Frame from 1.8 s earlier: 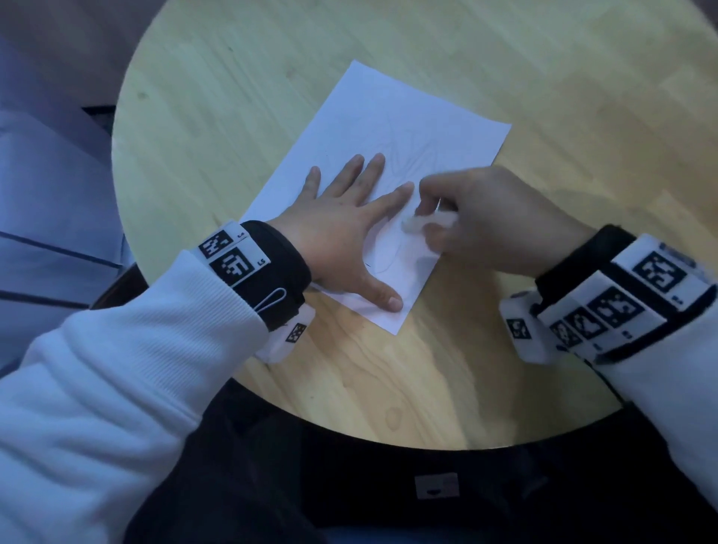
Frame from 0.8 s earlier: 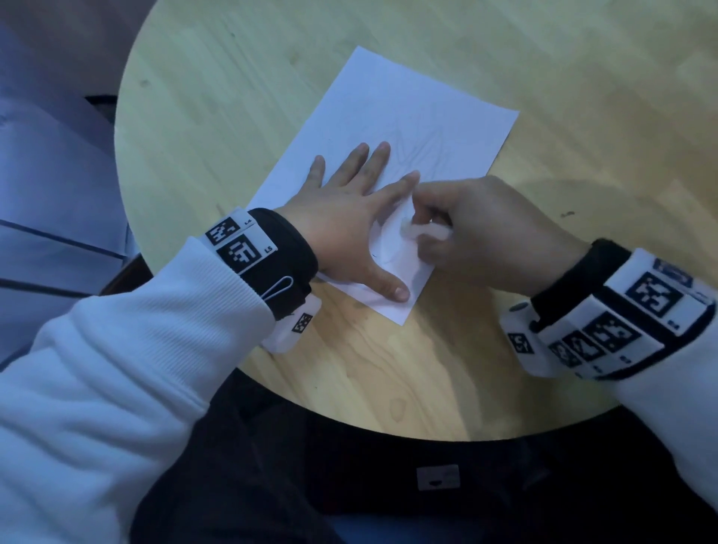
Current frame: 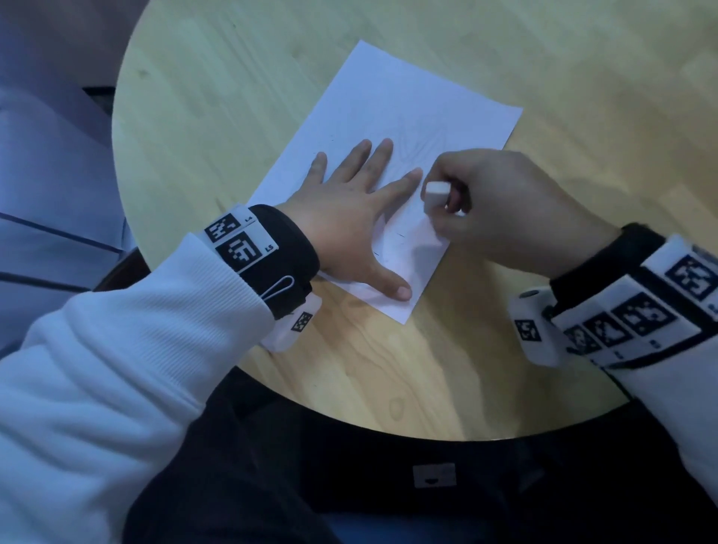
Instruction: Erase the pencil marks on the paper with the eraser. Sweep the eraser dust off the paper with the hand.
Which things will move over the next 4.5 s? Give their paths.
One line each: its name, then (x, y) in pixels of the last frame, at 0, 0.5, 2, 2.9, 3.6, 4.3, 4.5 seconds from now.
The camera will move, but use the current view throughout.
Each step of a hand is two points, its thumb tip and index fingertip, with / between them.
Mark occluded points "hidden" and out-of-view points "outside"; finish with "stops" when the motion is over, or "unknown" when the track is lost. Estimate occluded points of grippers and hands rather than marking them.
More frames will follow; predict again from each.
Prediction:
white sheet of paper: (384, 177) (384, 177) (384, 181) (389, 179) (437, 213) (443, 199) (442, 205)
white eraser: (436, 195) (443, 182) (436, 222) (410, 246) (506, 169) (510, 192) (508, 191)
left hand: (411, 295)/(417, 165) (410, 297)/(419, 169) (407, 293)/(419, 176) (401, 297)/(420, 174) (364, 290)/(411, 193) (374, 273)/(327, 207) (369, 262)/(316, 186)
right hand: (438, 197)/(441, 203) (444, 184)/(453, 189) (442, 220)/(447, 229) (416, 247)/(427, 250) (495, 176)/(499, 181) (508, 194)/(502, 203) (504, 193)/(502, 204)

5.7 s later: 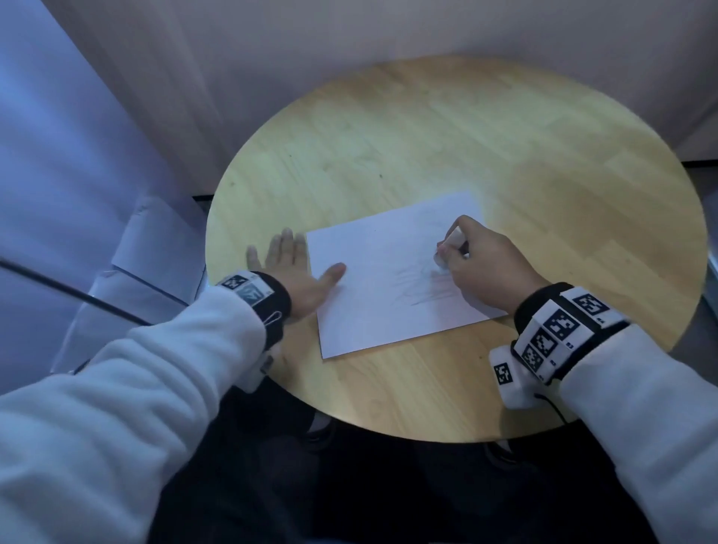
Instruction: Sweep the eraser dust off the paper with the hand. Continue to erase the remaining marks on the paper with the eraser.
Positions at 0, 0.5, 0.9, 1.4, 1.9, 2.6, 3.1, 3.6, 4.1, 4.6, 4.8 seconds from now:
white sheet of paper: (406, 273) (407, 275) (399, 287) (410, 305) (411, 301) (408, 290) (404, 284) (404, 287) (409, 280) (401, 277) (399, 275)
white eraser: (451, 243) (454, 244) (453, 242) (451, 242) (452, 239) (460, 237) (459, 235) (455, 232) (445, 241) (402, 277) (428, 247)
left hand: (341, 268)/(299, 235) (337, 273)/(302, 239) (466, 330)/(445, 260) (376, 272)/(344, 225) (391, 311)/(374, 255) (318, 263)/(277, 235) (367, 312)/(350, 260) (398, 282)/(382, 223) (408, 322)/(420, 242) (405, 324)/(414, 239) (405, 325)/(414, 238)
right hand: (451, 244)/(450, 252) (454, 247)/(454, 254) (448, 246)/(450, 253) (450, 244)/(445, 252) (450, 240)/(447, 247) (460, 239)/(458, 245) (457, 236)/(454, 243) (450, 234)/(451, 241) (442, 241)/(444, 249) (407, 279)/(409, 275) (434, 244)/(438, 249)

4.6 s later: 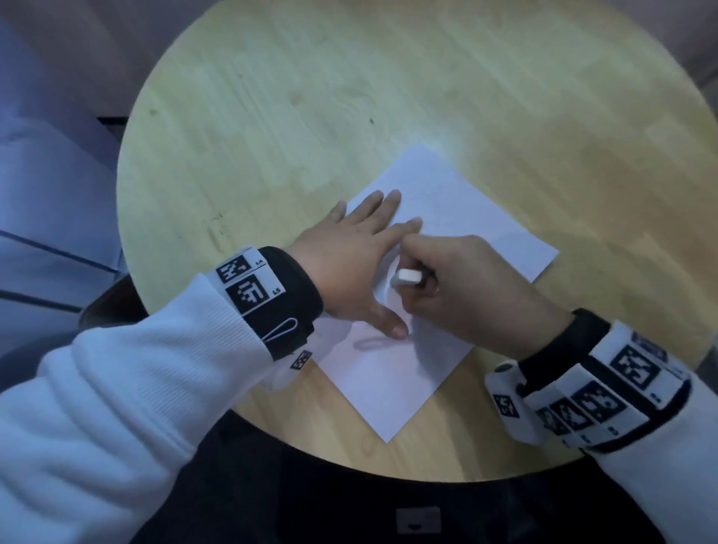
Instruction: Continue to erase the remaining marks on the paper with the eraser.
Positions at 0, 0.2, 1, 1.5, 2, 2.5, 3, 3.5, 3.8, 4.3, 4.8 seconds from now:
white eraser: (407, 277) (443, 236) (410, 269) (397, 284) (453, 235) (421, 277) (435, 272) (454, 246) (458, 243) (417, 277) (444, 277)
left hand: (404, 333)/(416, 216) (405, 335)/(416, 215) (406, 333)/(417, 216) (408, 333)/(417, 214) (411, 341)/(421, 219) (408, 340)/(422, 213) (410, 340)/(421, 212) (411, 338)/(422, 211) (411, 338)/(422, 211) (409, 339)/(422, 213) (408, 342)/(434, 222)
right hand: (412, 278)/(419, 279) (449, 231)/(457, 242) (416, 269)/(426, 278) (401, 282)/(410, 293) (456, 239)/(476, 244) (431, 275)/(444, 283) (436, 274)/(450, 284) (461, 245)/(473, 255) (463, 242)/(475, 252) (426, 276)/(428, 285) (446, 273)/(457, 287)

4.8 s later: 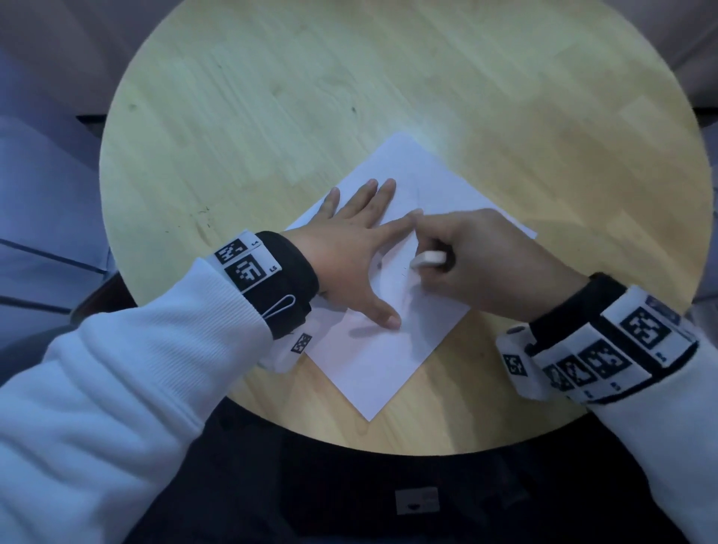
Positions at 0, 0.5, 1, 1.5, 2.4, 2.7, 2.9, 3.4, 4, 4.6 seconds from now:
white sheet of paper: (393, 266) (393, 266) (393, 266) (379, 271) stops
white eraser: (429, 259) (423, 271) (439, 241) (457, 229) (411, 284) (416, 288) (452, 237) (424, 284) (427, 279) (418, 290)
left hand: (397, 324)/(418, 207) (396, 324)/(416, 206) (396, 321)/(414, 204) (413, 328)/(434, 215) (410, 332)/(433, 217) (410, 332)/(432, 215) stops
right hand: (430, 256)/(441, 267) (428, 266)/(439, 277) (447, 237)/(454, 249) (458, 224)/(468, 237) (416, 288)/(421, 291) (418, 293)/(423, 297) (457, 234)/(466, 241) (427, 292)/(443, 290) (431, 279)/(440, 285) (416, 297)/(438, 294)

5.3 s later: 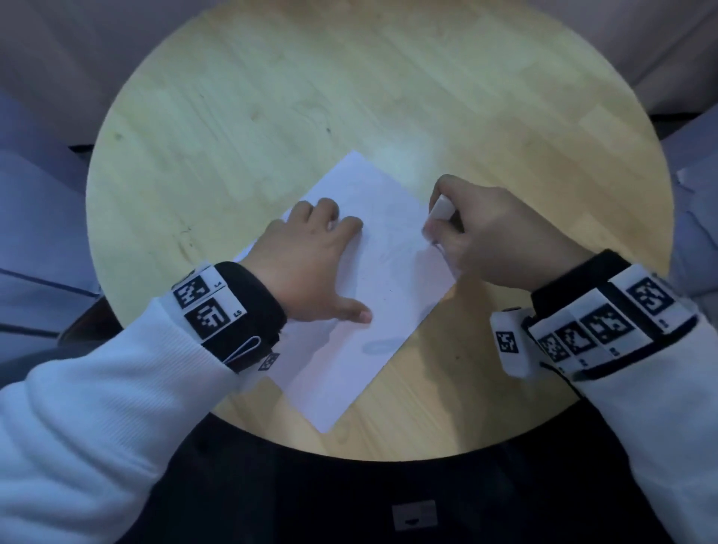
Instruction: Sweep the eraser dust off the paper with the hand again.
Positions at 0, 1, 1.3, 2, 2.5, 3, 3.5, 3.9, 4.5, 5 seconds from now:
white sheet of paper: (346, 283) (377, 245) (366, 256) (365, 261) (366, 263) (374, 248) (377, 246) (384, 249) (378, 264) (385, 262)
white eraser: (440, 213) (433, 225) (425, 228) (427, 226) (426, 216) (438, 212) (440, 212) (433, 214) (432, 219) (437, 212)
left hand: (370, 316)/(357, 228) (322, 292)/(276, 223) (455, 376)/(438, 291) (364, 286)/(312, 229) (394, 296)/(353, 235) (421, 337)/(392, 267) (433, 388)/(401, 303) (327, 285)/(282, 223) (287, 256)/(228, 208) (308, 282)/(258, 225)
right hand: (435, 220)/(438, 223) (452, 240)/(440, 239) (433, 238)/(427, 237) (432, 235)/(425, 238) (429, 218)/(426, 225) (436, 216)/(438, 219) (441, 216)/(442, 222) (440, 223)/(438, 227) (433, 225)/(434, 232) (439, 220)/(438, 225)

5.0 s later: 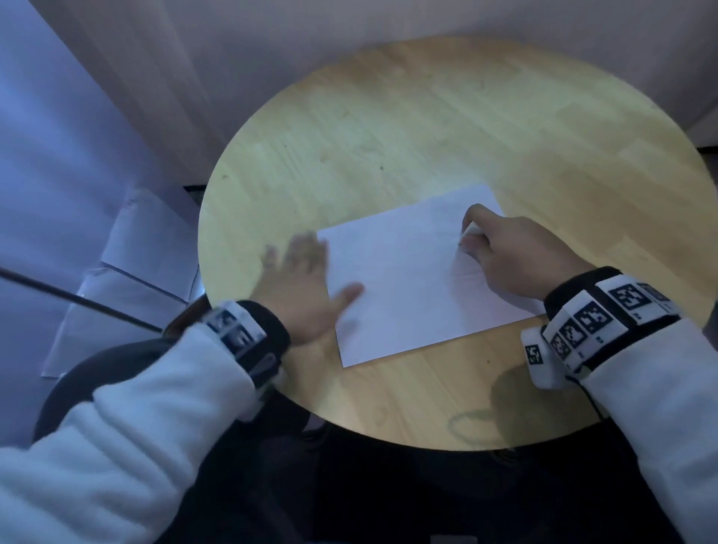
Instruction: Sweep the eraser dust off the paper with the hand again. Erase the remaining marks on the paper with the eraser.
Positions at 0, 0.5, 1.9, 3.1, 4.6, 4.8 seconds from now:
white sheet of paper: (424, 273) (426, 267) (466, 337) (465, 337) (452, 342) (448, 344)
white eraser: (470, 231) (472, 229) (429, 260) (417, 281) (444, 255) (441, 258)
left hand: (358, 285)/(321, 240) (398, 326)/(377, 268) (410, 331)/(406, 234) (411, 332)/(408, 236) (409, 332)/(405, 235) (419, 332)/(416, 235)
right hand: (472, 238)/(471, 242) (474, 233)/(472, 239) (424, 263)/(432, 261) (416, 287)/(427, 282) (437, 256)/(447, 255) (434, 258)/(444, 257)

